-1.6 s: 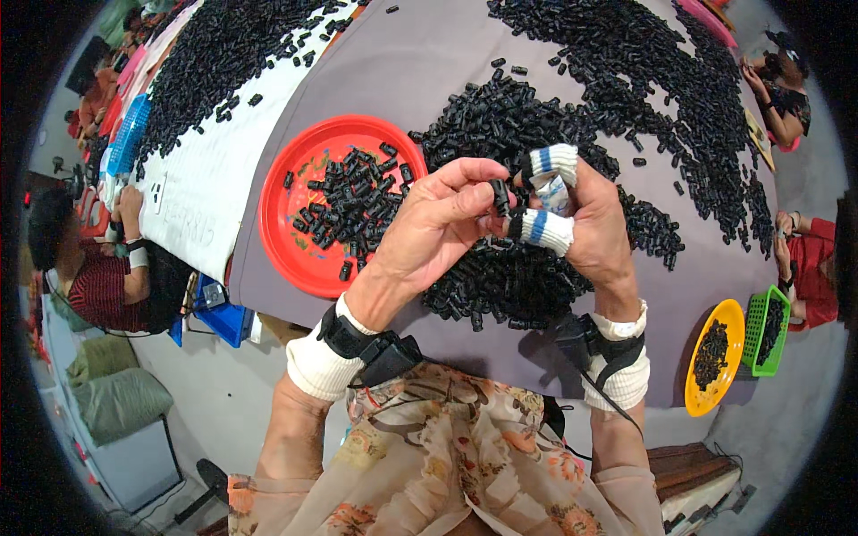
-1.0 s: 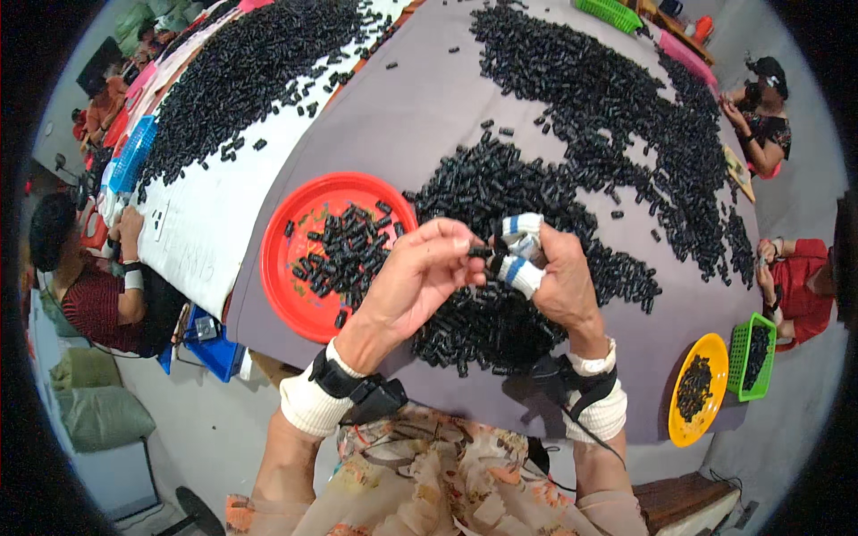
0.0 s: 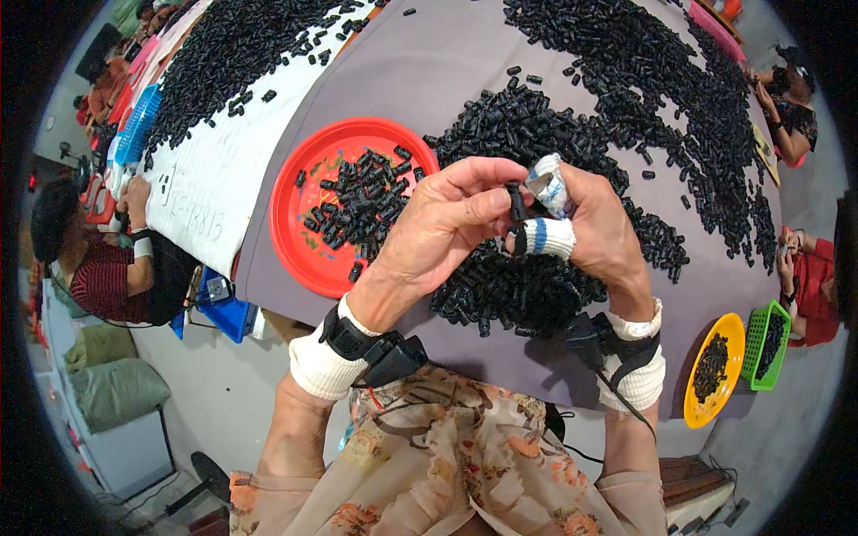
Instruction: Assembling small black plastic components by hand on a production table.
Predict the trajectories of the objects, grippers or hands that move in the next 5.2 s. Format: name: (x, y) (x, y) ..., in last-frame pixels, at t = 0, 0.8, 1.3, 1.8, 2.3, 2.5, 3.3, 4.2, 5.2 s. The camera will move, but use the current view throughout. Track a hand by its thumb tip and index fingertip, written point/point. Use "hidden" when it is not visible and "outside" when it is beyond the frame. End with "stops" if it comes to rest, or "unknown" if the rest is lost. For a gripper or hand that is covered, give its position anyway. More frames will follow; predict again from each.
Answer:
small blade with cloth-wrapped handle: (547, 190) (548, 194) (555, 194) (565, 186) (541, 190) (535, 190) (529, 195) (531, 195) (535, 185)
left hand: (497, 194)/(514, 167) (515, 194)/(511, 167) (507, 185)/(512, 166) (491, 186)/(507, 169) stops
right hand: (513, 234)/(532, 202) (510, 227)/(516, 175) (511, 226)/(520, 176) (517, 221)/(534, 172) (506, 237)/(530, 206) stops

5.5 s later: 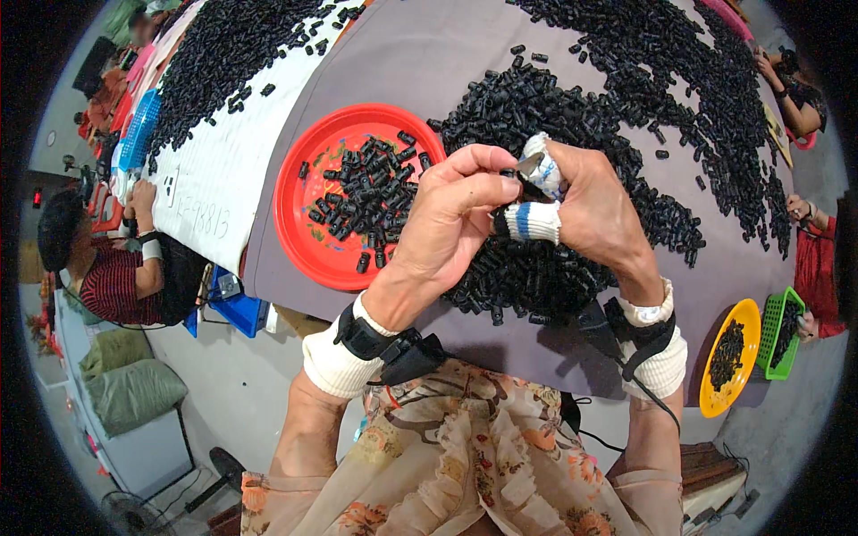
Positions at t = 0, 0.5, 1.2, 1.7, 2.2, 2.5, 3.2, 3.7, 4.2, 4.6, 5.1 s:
small blade with cloth-wrapped handle: (538, 169) (538, 171) (534, 172) (599, 131) (610, 151) (611, 154) (583, 156) (554, 175) (554, 181) (573, 172) (585, 153)
small black plastic cylinder: (508, 190) (512, 188) (486, 177) hidden hidden hidden hidden hidden hidden hidden hidden
small black plastic cylinder: hidden hidden hidden hidden hidden hidden (498, 191) (511, 194) (506, 193) (524, 184) (516, 177)
left hand: (504, 180)/(510, 165) (495, 171)/(509, 154) (467, 163)/(480, 148) (493, 303)/(511, 263) (546, 267)/(573, 249) (558, 213)/(569, 193) (500, 162)/(523, 154) (507, 175)/(509, 177) (502, 167)/(509, 170) (493, 161)/(513, 161) (502, 171)/(530, 164)
right hand: (509, 215)/(535, 191) (510, 216)/(530, 192) (509, 207)/(532, 190) (583, 149)/(584, 150) (596, 173)/(601, 174) (599, 172)/(602, 174) (559, 179)/(559, 164) (529, 205)/(528, 176) (528, 204)/(527, 179) (540, 196)/(539, 169) (545, 176)/(556, 159)

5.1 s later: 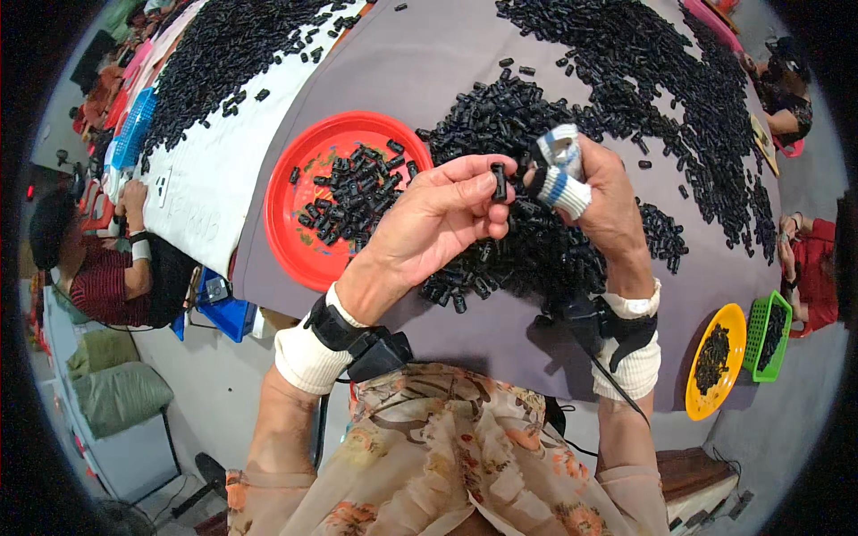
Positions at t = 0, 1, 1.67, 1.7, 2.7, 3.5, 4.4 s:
small blade with cloth-wrapped handle: (564, 161) (525, 179) (541, 177) (542, 176) (552, 157) (535, 165) (530, 175)
small black plastic cylinder: (499, 184) (505, 190) (507, 178) (508, 176) (513, 162) (515, 180) (510, 186)
left hand: (485, 178)/(512, 171) (485, 167)/(510, 156) (498, 160)/(506, 157) (500, 159)/(510, 154) (498, 153)/(518, 143) (497, 161)/(517, 150) (496, 164)/(519, 158)
right hand: (527, 182)/(537, 167) (497, 219)/(523, 192) (510, 201)/(510, 148) (511, 200)/(511, 147) (509, 192)/(514, 136) (501, 209)/(541, 178) (501, 209)/(532, 187)

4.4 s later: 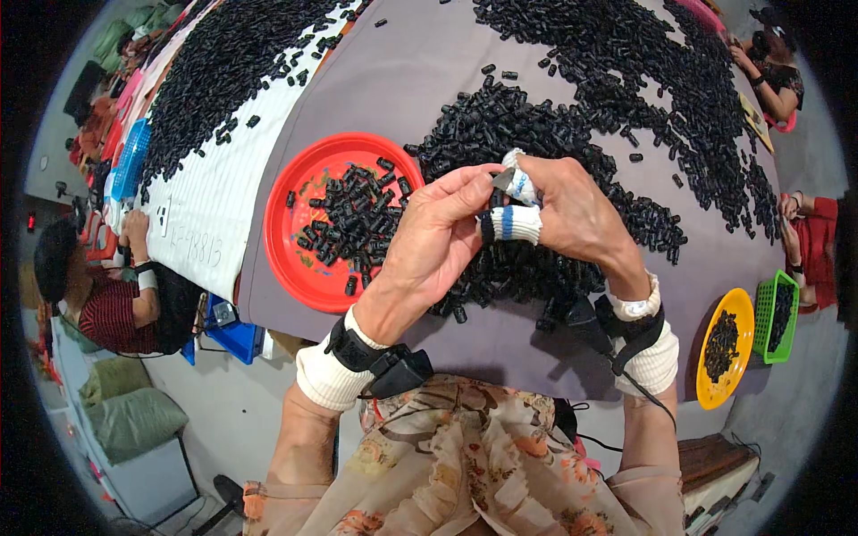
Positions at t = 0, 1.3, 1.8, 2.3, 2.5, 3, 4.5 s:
small blade with cloth-wrapped handle: (515, 184) (514, 194) (515, 189) (536, 182) (533, 189) (526, 187) (524, 190)
left hand: (480, 177)/(503, 168) (481, 182)/(499, 171) (481, 185)/(499, 172) (475, 181)/(495, 161) (482, 186)/(497, 164) (488, 195)/(499, 169) (474, 214)/(492, 166)
right hand: (489, 220)/(519, 195) (488, 226)/(517, 203) (489, 234)/(519, 206) (502, 224)/(508, 177) (499, 226)/(500, 176) (497, 225)/(502, 186) (492, 227)/(491, 180)

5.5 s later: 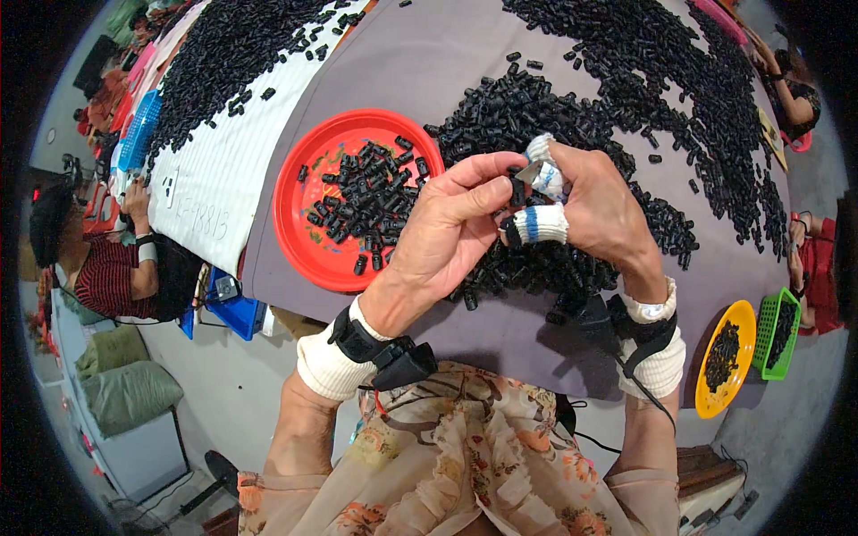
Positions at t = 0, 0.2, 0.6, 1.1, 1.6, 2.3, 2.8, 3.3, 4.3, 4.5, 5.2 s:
small blade with cloth-wrapped handle: (540, 177) (538, 180) (536, 182) (545, 181) (549, 168) (526, 180) (577, 126) (600, 148) (518, 178) (515, 179) (547, 169)
small black plastic cylinder: (516, 192) (517, 193) (516, 190) (511, 194) (501, 178) (503, 191) (377, 173) hidden hidden hidden hidden
left hand: (501, 180)/(518, 160) (502, 180)/(518, 160) (501, 175)/(513, 154) (504, 181)/(511, 166) (481, 166)/(501, 150) (482, 174)/(505, 155) (369, 177)/(370, 162) (528, 206)/(536, 190) (460, 172)/(491, 163) (464, 174)/(493, 164) (472, 169)/(494, 163)
right hand: (513, 224)/(541, 185) (512, 222)/(544, 186) (509, 218)/(534, 185) (517, 205)/(525, 158) (513, 209)/(531, 169) (496, 228)/(529, 189) (565, 148)/(559, 140) (590, 168)/(594, 169) (489, 224)/(514, 193) (491, 225)/(514, 196) (505, 208)/(513, 171)

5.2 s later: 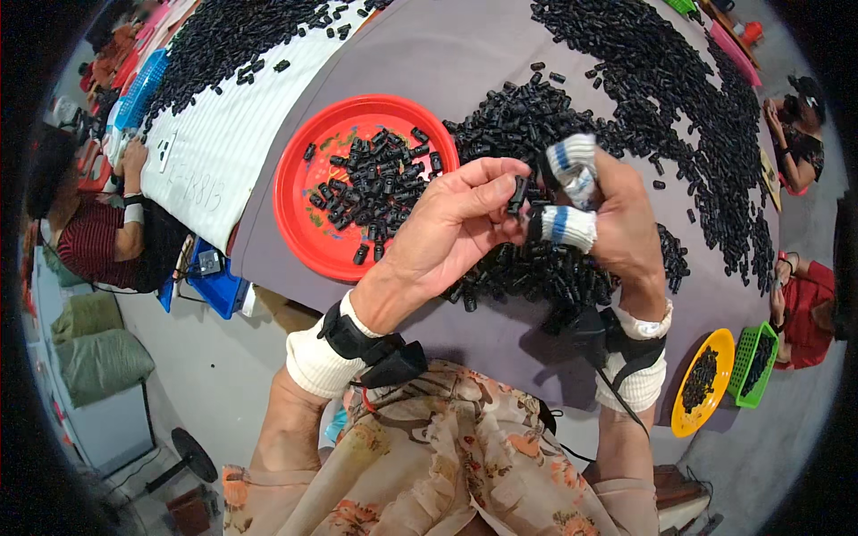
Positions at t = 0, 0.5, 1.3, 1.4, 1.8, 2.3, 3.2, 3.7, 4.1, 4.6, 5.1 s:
small blade with cloth-wrapped handle: (576, 184) (563, 189) (571, 194) (561, 196) (572, 193) (571, 196) (549, 189) (545, 194) (546, 197) (554, 196) (548, 200)
small black plastic cylinder: (517, 196) (512, 205) (515, 186) (525, 197) (535, 199) (536, 204) (522, 193) (523, 198) (520, 196) (527, 202) (527, 203)
left hand: (505, 173)/(524, 170) (500, 177)/(518, 188) (497, 177)/(522, 171) (506, 178)/(526, 174) (513, 189)/(532, 195) (523, 192)/(536, 192) (505, 174)/(531, 164) (509, 176)/(533, 168) (508, 174)/(530, 168) (514, 180)/(535, 173) (513, 181)/(537, 175)
right hand: (532, 216)/(542, 180) (534, 213)/(538, 190) (532, 216)/(537, 163) (526, 220)/(530, 163) (531, 220)/(542, 167) (534, 222)/(546, 167) (517, 232)/(539, 202) (516, 233)/(541, 208) (516, 224)/(537, 206) (523, 239)/(538, 210) (517, 238)/(539, 211)

